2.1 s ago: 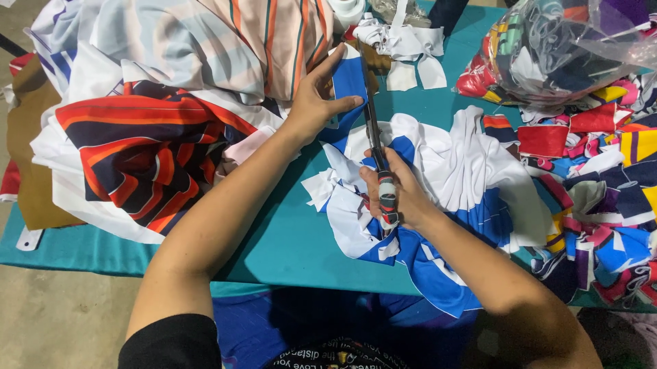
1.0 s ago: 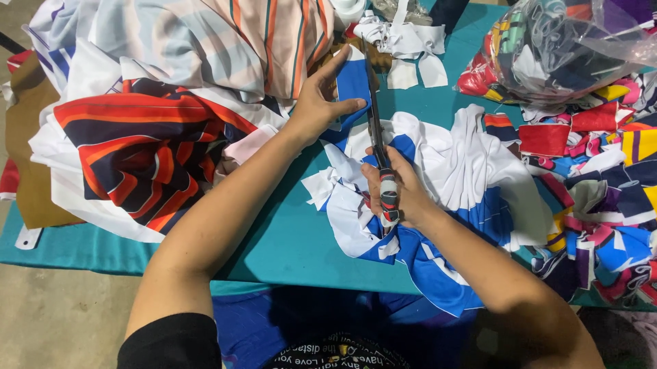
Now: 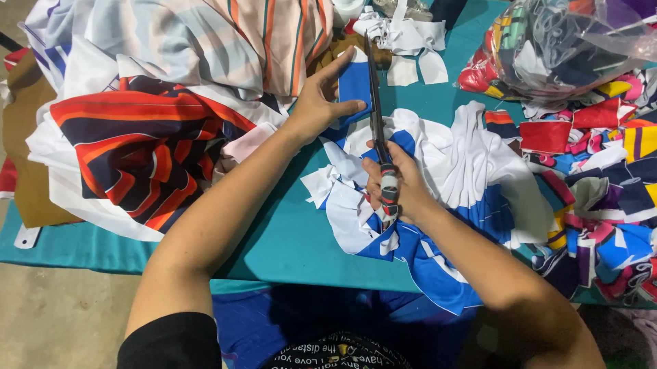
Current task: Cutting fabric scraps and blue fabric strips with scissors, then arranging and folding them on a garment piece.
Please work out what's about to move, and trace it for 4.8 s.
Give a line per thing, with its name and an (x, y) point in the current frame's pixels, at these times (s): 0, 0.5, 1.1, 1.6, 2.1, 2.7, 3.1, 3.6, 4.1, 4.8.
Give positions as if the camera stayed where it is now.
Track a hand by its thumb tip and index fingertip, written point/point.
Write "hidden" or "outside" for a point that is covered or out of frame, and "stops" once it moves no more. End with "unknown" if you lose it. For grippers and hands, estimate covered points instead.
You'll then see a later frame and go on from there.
large black scissors with cloth-wrapped handles: (379, 141) (382, 135) (423, 111) (447, 108) (442, 107) (398, 134) (406, 139) (392, 142) (387, 142) (377, 146)
long blue and white fabric strip: (353, 91) (333, 102) (381, 131) (378, 146) (371, 137) (318, 71) (317, 67) (318, 62) (325, 73) (330, 82)
left hand: (361, 111)/(355, 50) (331, 71)/(331, 41) (379, 141)/(396, 114) (368, 147)/(371, 145) (373, 137)/(373, 138) (314, 57)/(323, 55) (313, 54)/(321, 49) (312, 51)/(322, 44) (331, 67)/(337, 60) (340, 77)/(345, 70)
right hand: (367, 161)/(364, 142) (386, 156)/(367, 141) (394, 139)/(414, 112) (405, 129)/(444, 105) (402, 126)/(441, 101) (413, 147)/(385, 136) (445, 155)/(400, 148) (420, 162)/(383, 152) (408, 163)/(378, 148) (386, 168)/(365, 150)

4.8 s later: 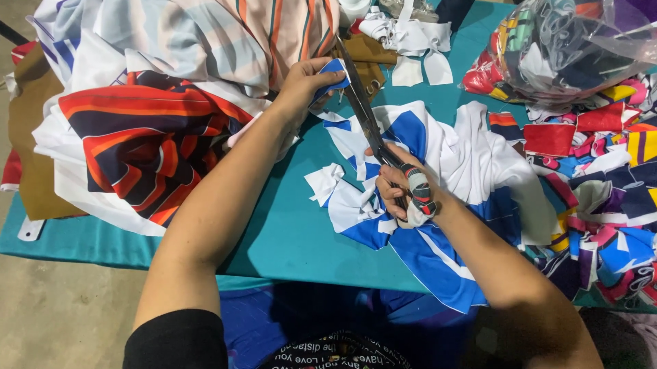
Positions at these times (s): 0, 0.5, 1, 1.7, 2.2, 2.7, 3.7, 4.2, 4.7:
left hand: (342, 75)/(346, 69) (342, 76)/(346, 70) (342, 79)/(347, 73) (342, 82)/(347, 68) (341, 82)/(348, 74) (338, 81)/(340, 83) (345, 83)/(348, 84) (347, 85)/(349, 84) (345, 86)/(345, 90)
right hand: (387, 168)/(366, 149) (382, 166)/(365, 151) (382, 167)/(366, 151) (374, 168)/(361, 153) (374, 171)/(362, 152) (378, 170)/(362, 152) (370, 171)/(360, 152) stops

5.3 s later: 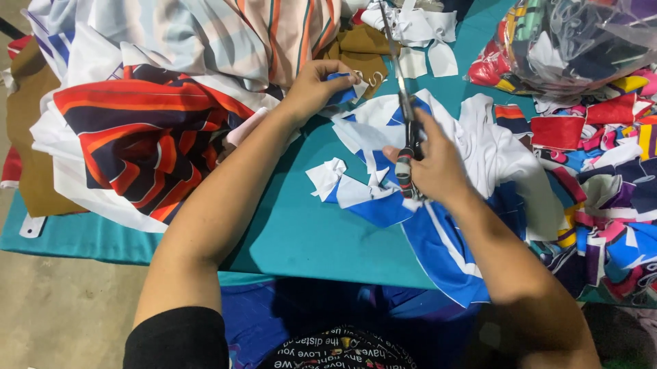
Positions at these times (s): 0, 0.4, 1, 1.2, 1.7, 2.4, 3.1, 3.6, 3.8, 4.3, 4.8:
large black scissors with cloth-wrapped handles: (410, 116) (422, 109) (422, 120) stops
long blue and white fabric strip: (342, 90) (349, 93) (347, 98) (347, 97) (359, 103) (376, 106) (361, 150) (382, 156) (382, 156) (382, 156) (355, 151)
left hand: (355, 81)/(357, 81) (360, 96)/(362, 97) (364, 99)/(365, 98) (364, 98)/(366, 98) (361, 104)/(361, 99) (363, 101)/(370, 99) (350, 133)/(357, 134) (372, 146)/(365, 162) (381, 171)/(390, 166) (375, 160)/(364, 159) (357, 151)/(354, 135)
right hand: (389, 152)/(415, 112) (422, 157)/(438, 113) (412, 147)/(446, 92) (397, 183)/(398, 169) (440, 185)/(437, 155) (464, 145)/(451, 95) (399, 149)/(389, 117) (328, 199)/(339, 183) (306, 210)/(324, 181) (335, 205)/(339, 178) (399, 145)/(368, 130)

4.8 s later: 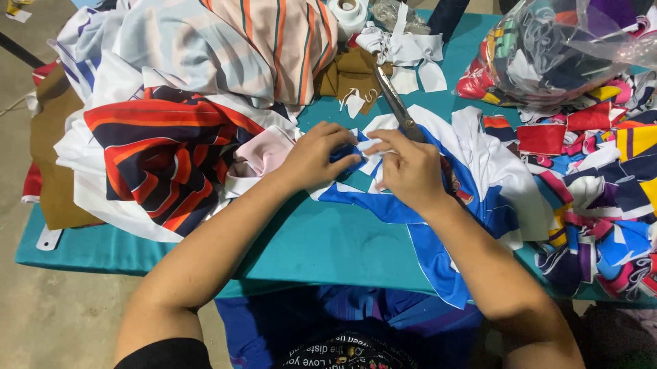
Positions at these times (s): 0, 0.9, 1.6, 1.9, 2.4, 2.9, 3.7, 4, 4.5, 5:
long blue and white fabric strip: (354, 152) (350, 153) (360, 169) (381, 170) (343, 138) (373, 143) (362, 143) (364, 145) (353, 134) (359, 130)
small white fabric scrap: (354, 104) (354, 104) (354, 104) (354, 104) (354, 104) (354, 104) (354, 104) (354, 104) (364, 105) (381, 90)
left hand: (356, 159)/(354, 145) (351, 160)/(352, 152) (349, 155)/(348, 152) (368, 148)/(370, 144) (317, 99)/(315, 95) (344, 108)/(338, 105) (372, 146)/(361, 167) (365, 153)/(346, 163) (356, 139)/(343, 158) (360, 146)/(348, 157)
right hand: (394, 152)/(366, 139) (408, 218)/(406, 210) (394, 146)/(385, 130) (366, 191)/(376, 135) (357, 155)/(347, 149) (383, 128)/(379, 141) (377, 130)/(372, 131) (375, 126)/(370, 119) (367, 107)/(365, 104) (385, 102)/(382, 87)

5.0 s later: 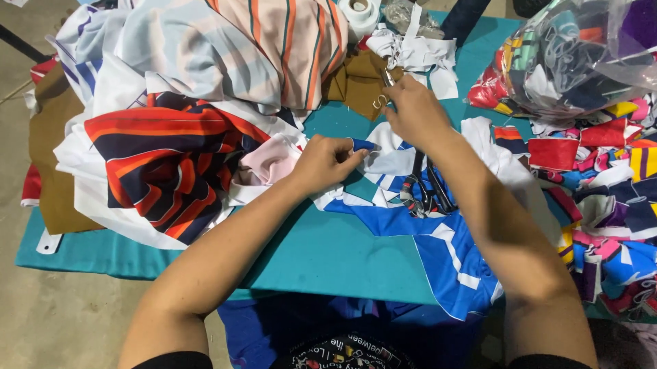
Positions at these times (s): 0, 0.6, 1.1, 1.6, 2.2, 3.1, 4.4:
long blue and white fabric strip: (366, 149) (366, 147) (368, 154) (368, 154) (368, 153) (359, 130) (320, 138)
small white fabric scrap: (386, 98) (435, 75) hidden hidden hidden hidden hidden
left hand: (362, 154)/(351, 164) (361, 152)/(347, 164) (362, 156)/(348, 171) (361, 158)/(348, 170) (362, 160)/(349, 166) (356, 138)/(351, 149) (339, 117)/(357, 136)
right hand: (389, 108)/(387, 92) (434, 87)/(438, 61) (349, 111)/(347, 109) (361, 97)/(359, 100) (393, 106)/(392, 101) (394, 101)/(399, 93) (386, 140)/(396, 122)

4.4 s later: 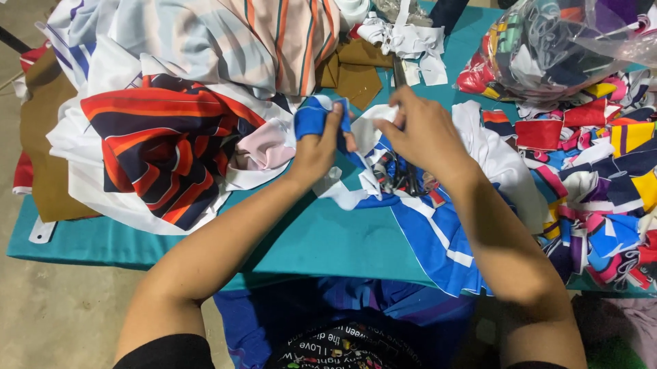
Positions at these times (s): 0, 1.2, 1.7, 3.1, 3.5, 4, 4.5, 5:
long blue and white fabric strip: (320, 125) (335, 141) (352, 142) (382, 150) (380, 146) (374, 144) (376, 142) (377, 139)
blue and white garment piece: (450, 203) (453, 202) (474, 194) stops
left hand: (339, 104)/(356, 123) (359, 126)/(377, 131) (359, 122)/(379, 110) (355, 132)/(363, 97) (357, 127)/(361, 128) (375, 159)/(372, 154) (366, 141)/(362, 88) (348, 117)/(361, 110)
right hand: (384, 126)/(394, 109) (417, 139)/(432, 120) (365, 147)/(373, 156) (391, 150)/(378, 136) (389, 146)/(378, 136) (392, 139)/(378, 103) (386, 144)/(372, 96) (377, 142)/(377, 103)

